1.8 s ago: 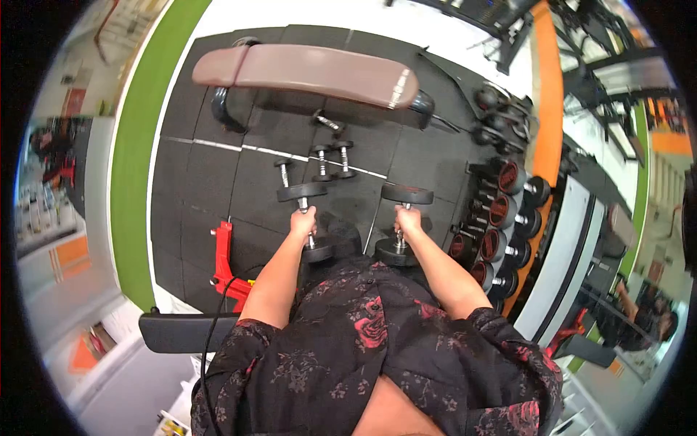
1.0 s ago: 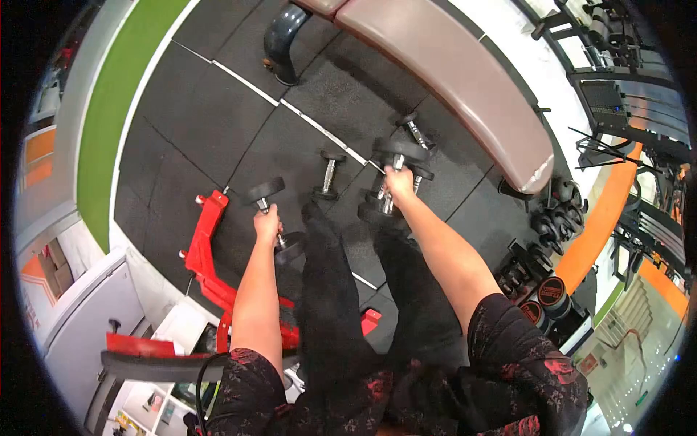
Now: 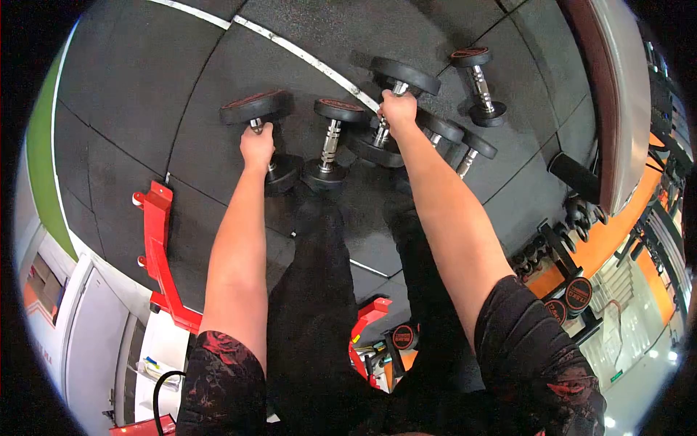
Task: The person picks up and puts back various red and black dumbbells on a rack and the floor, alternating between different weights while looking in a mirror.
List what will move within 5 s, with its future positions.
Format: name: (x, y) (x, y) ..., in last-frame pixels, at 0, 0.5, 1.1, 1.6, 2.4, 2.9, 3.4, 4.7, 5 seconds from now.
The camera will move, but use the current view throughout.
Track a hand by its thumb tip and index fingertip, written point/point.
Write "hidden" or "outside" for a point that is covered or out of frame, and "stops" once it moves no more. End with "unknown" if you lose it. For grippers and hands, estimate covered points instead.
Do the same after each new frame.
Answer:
red dumbbell: hidden hidden (472, 402) (472, 402) (472, 402) (476, 401) (476, 395) (425, 409) (475, 360)
red dumbbell: hidden hidden (468, 408) (468, 408) (468, 408) (467, 407) (466, 409) (495, 426) (535, 385)
left hand: (270, 124)/(267, 133) (346, 227)/(311, 196) (550, 410)/(560, 395) (516, 421)/(518, 414) (484, 415)/(488, 408) (473, 402)/(478, 394) (473, 393)/(478, 390) (442, 416)/(435, 412) (497, 367)/(493, 357)
right hand: (384, 91)/(389, 97) (450, 213)/(460, 198) (524, 429)/(526, 418) (502, 420)/(501, 414) (464, 419)/(460, 417) (469, 404)/(464, 404) (468, 405)/(465, 404) (488, 409)/(494, 401) (524, 364)/(528, 357)

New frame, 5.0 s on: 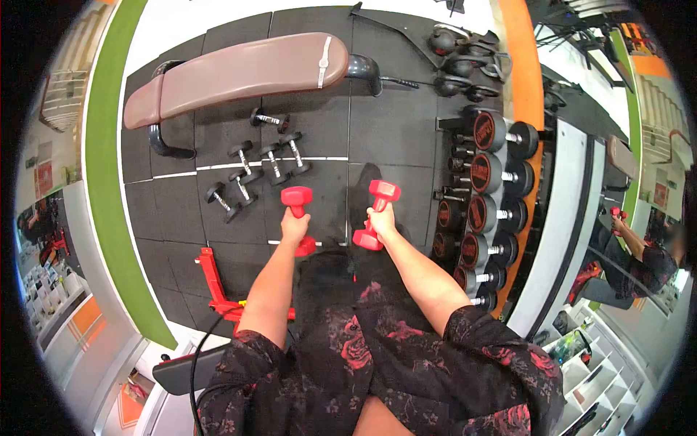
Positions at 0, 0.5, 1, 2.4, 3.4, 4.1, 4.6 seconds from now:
red dumbbell: (300, 220) (325, 141) stops
red dumbbell: (377, 215) (367, 147) (367, 142) stops
left hand: (307, 214)/(298, 209) (329, 139)/(325, 138) (327, 139)/(322, 139) (568, 290)/(569, 276) (527, 324)/(528, 315) (522, 359)/(523, 352) (517, 350)/(522, 339)
right hand: (369, 210)/(378, 204) (361, 143)/(370, 138) (362, 139)/(370, 137) (523, 366)/(528, 366) (472, 380)/(470, 375) (498, 374)/(498, 372) (513, 357)/(514, 361)

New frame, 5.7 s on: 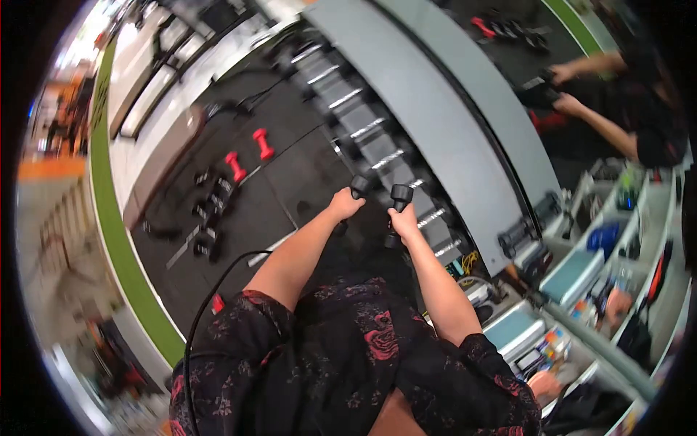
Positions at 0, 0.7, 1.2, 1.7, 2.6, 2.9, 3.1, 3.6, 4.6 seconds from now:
medium all-black dumbbell: (350, 204) (228, 213) (214, 226) (229, 203) (252, 190) stops
medium all-black dumbbell: (397, 215) (265, 186) (246, 181) (243, 171) (259, 170) stops
left hand: (363, 200)/(353, 197) (226, 204)/(227, 206) (209, 217)/(212, 221) (226, 196)/(228, 201) (252, 186)/(251, 190) (249, 185)/(246, 187) (238, 185)/(237, 187) (214, 149)/(215, 146) (453, 208)/(453, 198)
right hand: (390, 209)/(398, 206) (248, 187)/(257, 180) (232, 184)/(238, 176) (232, 174)/(237, 166) (252, 171)/(255, 164) (250, 175)/(252, 166) (239, 174)/(241, 170) (228, 151)/(232, 147) (487, 230)/(491, 226)

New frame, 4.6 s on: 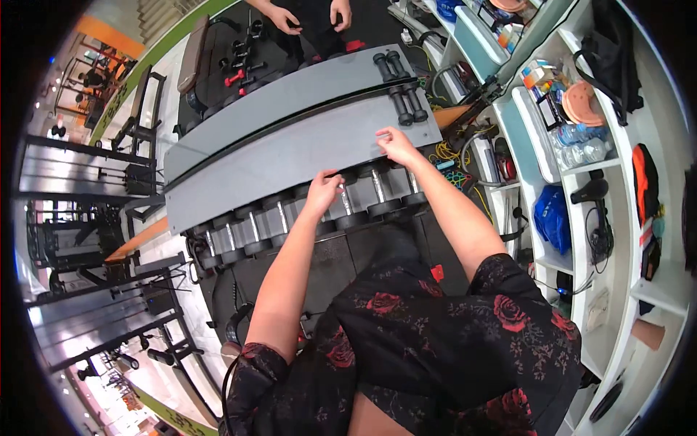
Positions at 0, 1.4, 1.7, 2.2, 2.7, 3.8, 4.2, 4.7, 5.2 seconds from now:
small all-black dumbbell: (400, 106) (359, 147) (301, 251) (300, 359) (322, 392) (330, 341) stops
small all-black dumbbell: (415, 102) (375, 136) (322, 214) (287, 316) (277, 349) (312, 330) stops
left hand: (339, 177)/(335, 172) (367, 151)/(364, 156) (309, 245)/(308, 250) (301, 351)/(304, 353) (320, 387)/(325, 387) (330, 338)/(333, 343) (324, 367)/(328, 368) (301, 426)/(305, 433) outside
right hand: (377, 142)/(377, 136) (376, 153)/(378, 144) (332, 225)/(328, 214) (300, 316)/(294, 309) (285, 349)/(284, 343) (316, 326)/(310, 325) (285, 338)/(286, 336) (238, 380)/(231, 377) (258, 419)/(248, 416)

